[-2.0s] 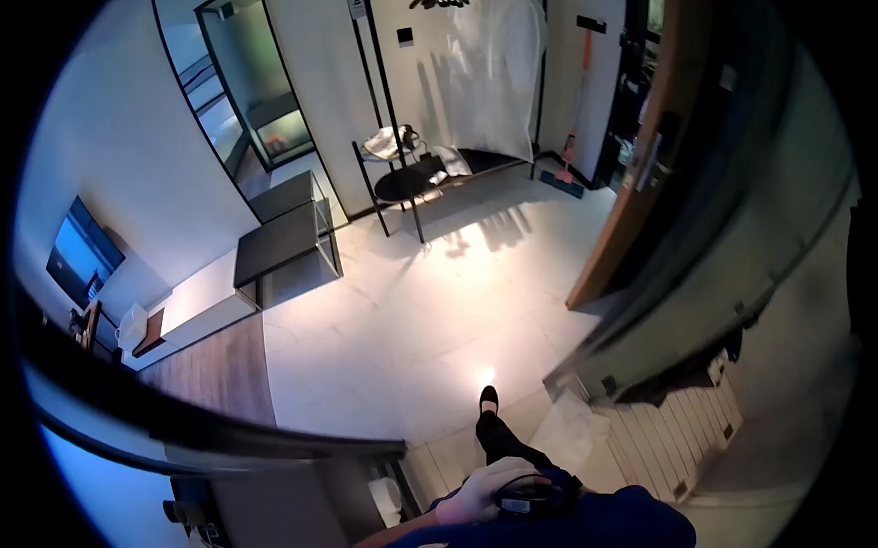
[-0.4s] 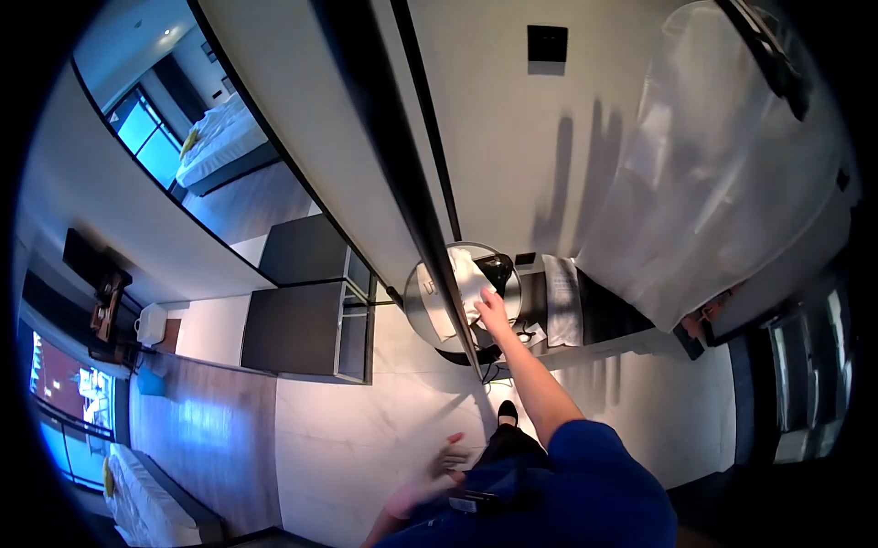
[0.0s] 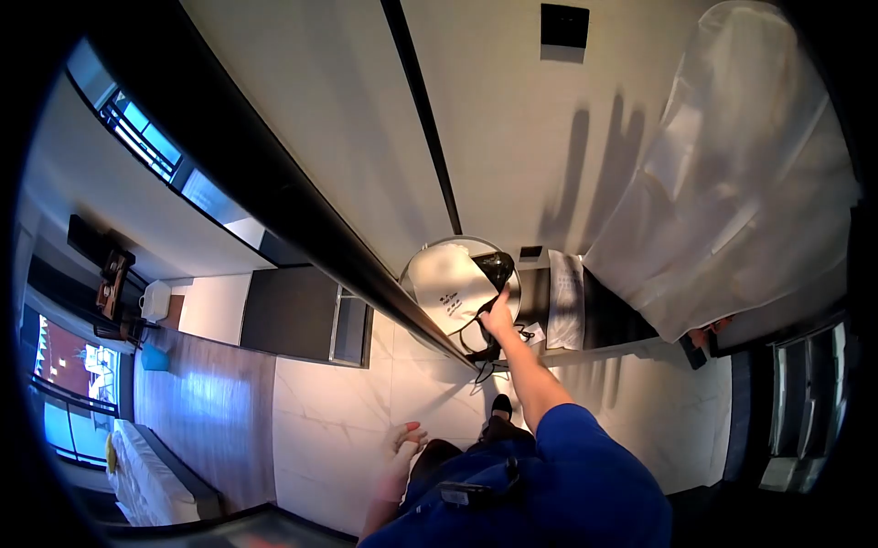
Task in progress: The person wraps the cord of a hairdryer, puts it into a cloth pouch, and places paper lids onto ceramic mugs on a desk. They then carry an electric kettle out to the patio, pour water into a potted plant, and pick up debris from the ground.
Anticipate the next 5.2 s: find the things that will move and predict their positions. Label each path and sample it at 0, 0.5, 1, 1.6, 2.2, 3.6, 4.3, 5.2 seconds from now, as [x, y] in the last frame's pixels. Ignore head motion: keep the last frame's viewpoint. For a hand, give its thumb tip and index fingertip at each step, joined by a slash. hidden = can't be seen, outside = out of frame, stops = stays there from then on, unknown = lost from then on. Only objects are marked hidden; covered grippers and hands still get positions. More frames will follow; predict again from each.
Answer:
black hairdryer with cord: [495, 271] [568, 298] [533, 343] [488, 305] [534, 351] [745, 436] [783, 467] [834, 390]
left hand: [412, 439]/[414, 426] [498, 431]/[519, 418] [553, 374]/[566, 366] [505, 323]/[514, 310] [618, 339]/[610, 338] [765, 457]/[769, 448] [794, 462]/[790, 464] unknown
right hand: [484, 310]/[506, 281] [561, 367]/[579, 346] [670, 479]/[667, 480] unknown

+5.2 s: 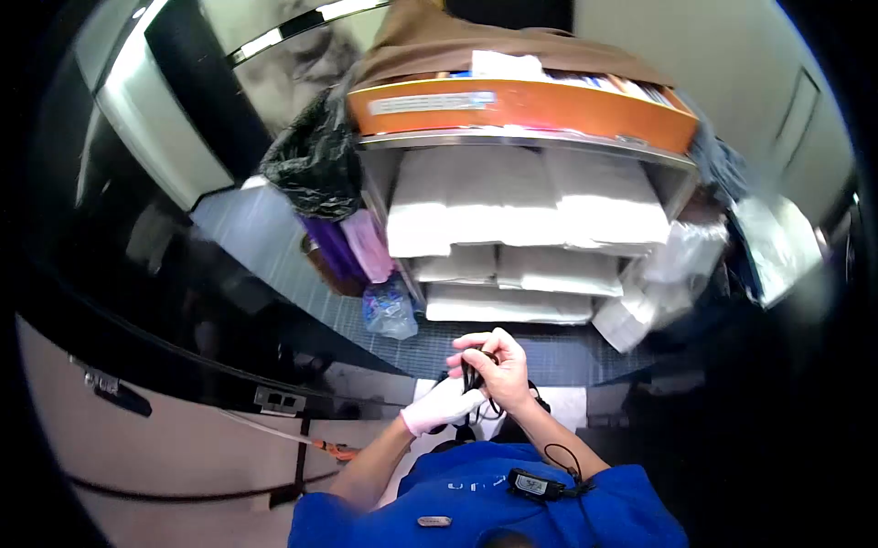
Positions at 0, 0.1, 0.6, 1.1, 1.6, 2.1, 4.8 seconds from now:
black hairdryer with cord: [471, 390] [469, 372] [490, 310] [457, 317] [452, 282] [458, 284] hidden
left hand: [488, 394]/[490, 389] [487, 377]/[486, 383] [500, 314]/[497, 317] [450, 322]/[437, 332] [455, 293]/[456, 299] [451, 281]/[454, 284] unknown
right hand: [468, 354]/[483, 355] [455, 324]/[462, 328] [454, 283]/[455, 292] [489, 321]/[484, 325] [457, 258]/[452, 255] [460, 241]/[448, 265] unknown

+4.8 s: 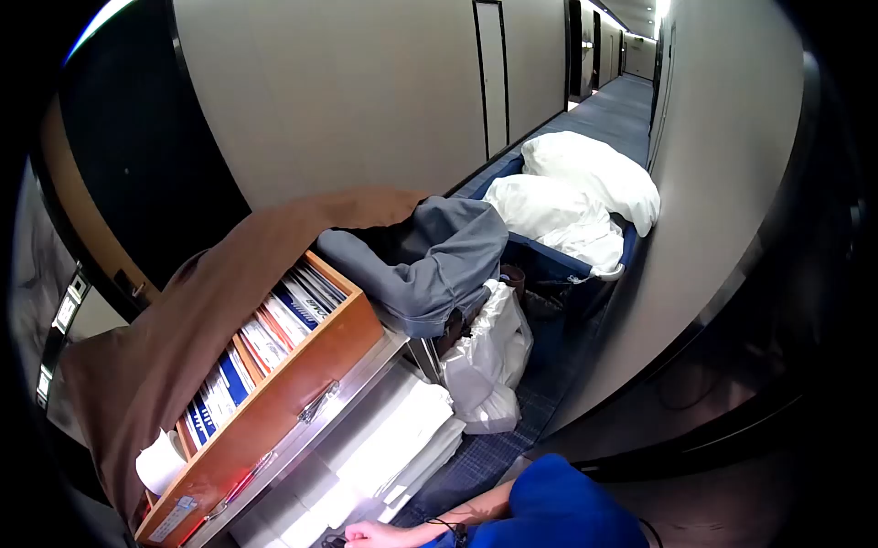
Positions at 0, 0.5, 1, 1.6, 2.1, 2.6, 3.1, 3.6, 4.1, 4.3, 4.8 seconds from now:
black hairdryer with cord: hidden [333, 546] [342, 547] outside hidden hidden hidden hidden hidden hidden hidden

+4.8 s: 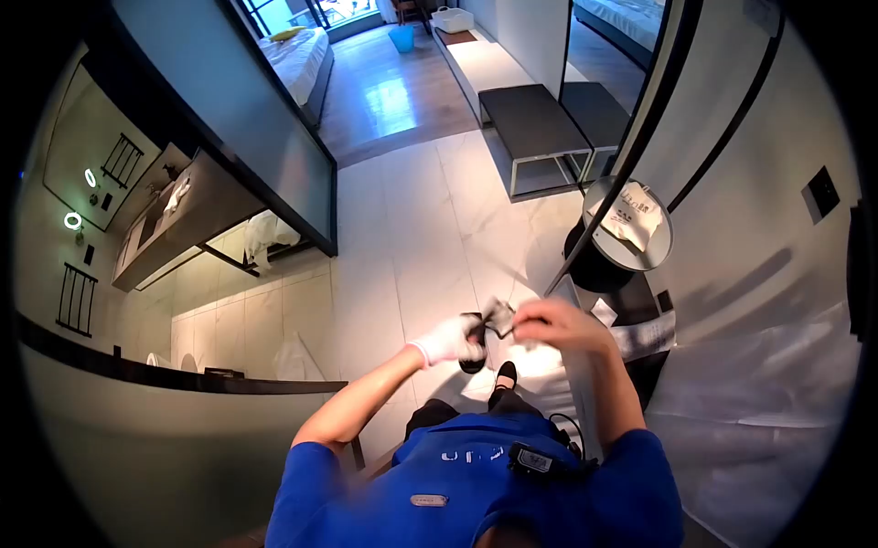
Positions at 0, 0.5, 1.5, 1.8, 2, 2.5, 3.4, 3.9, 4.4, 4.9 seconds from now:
black hairdryer with cord: [473, 342] [417, 317] [382, 318] [379, 308] [349, 313] [368, 220] [376, 137] [365, 148] [368, 139] [376, 142]
left hand: [485, 353]/[473, 345] [478, 348]/[479, 329] [386, 285]/[392, 287] [388, 311]/[399, 294] [351, 260]/[354, 254] [356, 204]/[357, 196] [368, 125]/[369, 123] [350, 122]/[353, 124] [359, 125]/[361, 121] [371, 123]/[376, 129]
right hand: [517, 334]/[517, 336] [461, 294]/[464, 296] [421, 314]/[425, 318] [376, 267]/[382, 276] [383, 288]/[392, 292] [374, 223]/[382, 226] [376, 122]/[374, 132] [373, 122]/[372, 130] stops

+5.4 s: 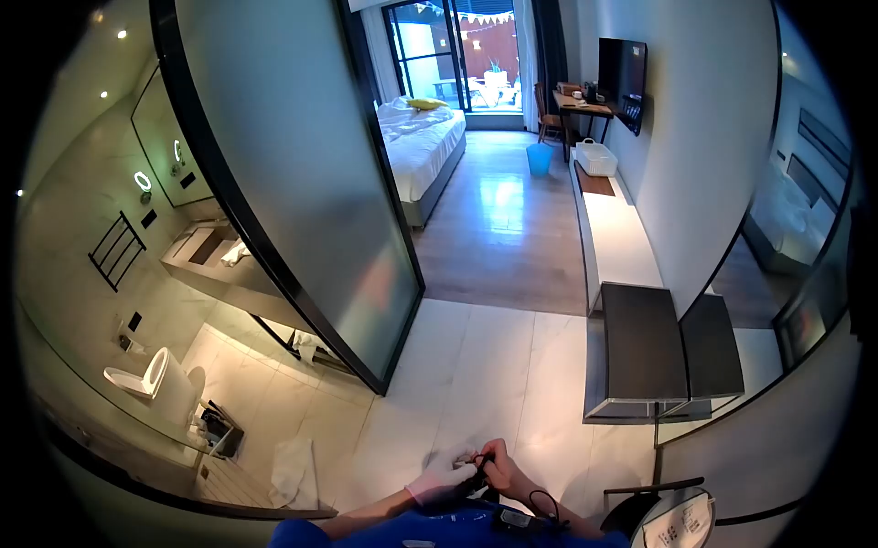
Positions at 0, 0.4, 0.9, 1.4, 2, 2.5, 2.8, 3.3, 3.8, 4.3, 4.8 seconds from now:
black hairdryer with cord: [475, 477] [476, 477] [412, 465] [272, 398] [215, 339] [229, 313] [234, 330] [297, 423] [438, 508] outside outside
white printed cloth pouch: [679, 523] [679, 523] [679, 523] [679, 523] [679, 523] [679, 523] [679, 523] [679, 523] [679, 523] [679, 532] outside
left hand: [475, 468]/[480, 461] [468, 457]/[472, 457] [387, 450]/[394, 452] [232, 405]/[242, 401] [203, 350]/[210, 346] [219, 308]/[222, 304] [225, 319]/[229, 318] [288, 393]/[298, 398] [499, 403]/[510, 406] [666, 524]/[675, 529] [690, 530]/[701, 536]
right hand: [479, 461]/[483, 450] [499, 460]/[490, 454] [391, 441]/[396, 441] [300, 409]/[306, 400] [213, 336]/[223, 341] [231, 312]/[242, 315] [235, 327]/[249, 335] [297, 426]/[320, 424] [439, 519]/[454, 514] outside outside

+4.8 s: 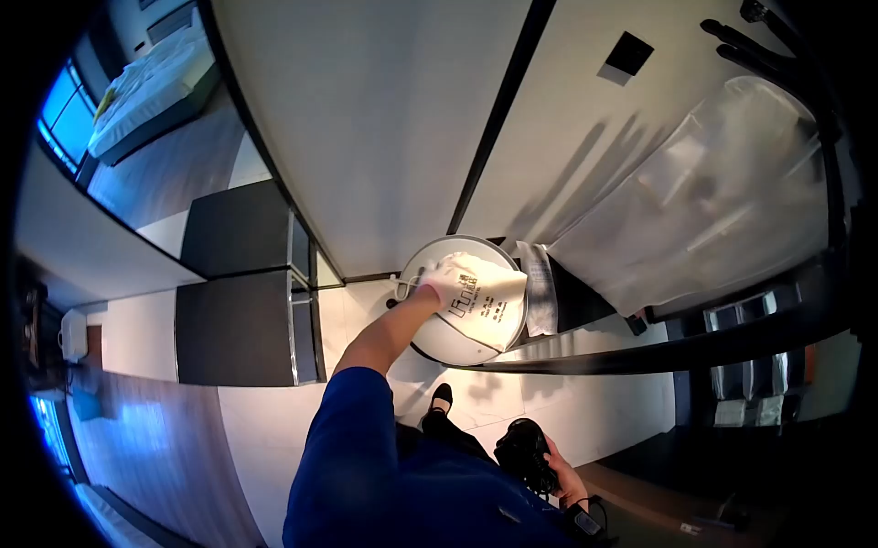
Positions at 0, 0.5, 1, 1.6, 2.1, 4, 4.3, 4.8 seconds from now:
black hairdryer with cord: [524, 452] [493, 438] [467, 423] [460, 414] [452, 411] hidden hidden hidden
white printed cloth pouch: [479, 299] [485, 299] [451, 300] [466, 363] [437, 345] [443, 364] [449, 325] [433, 309]
left hand: [458, 283]/[471, 264] [463, 316]/[467, 308] [446, 337]/[450, 331] [445, 358]/[447, 357] [419, 399]/[417, 394] [413, 328]/[431, 320] [434, 335]/[437, 322] [280, 510]/[285, 508]
right hand: [543, 452]/[538, 432] [507, 453]/[508, 419] [482, 440]/[488, 399] [476, 432]/[496, 389] [460, 390]/[464, 374] [481, 346]/[458, 335] [478, 332]/[450, 325] [353, 390]/[352, 392]

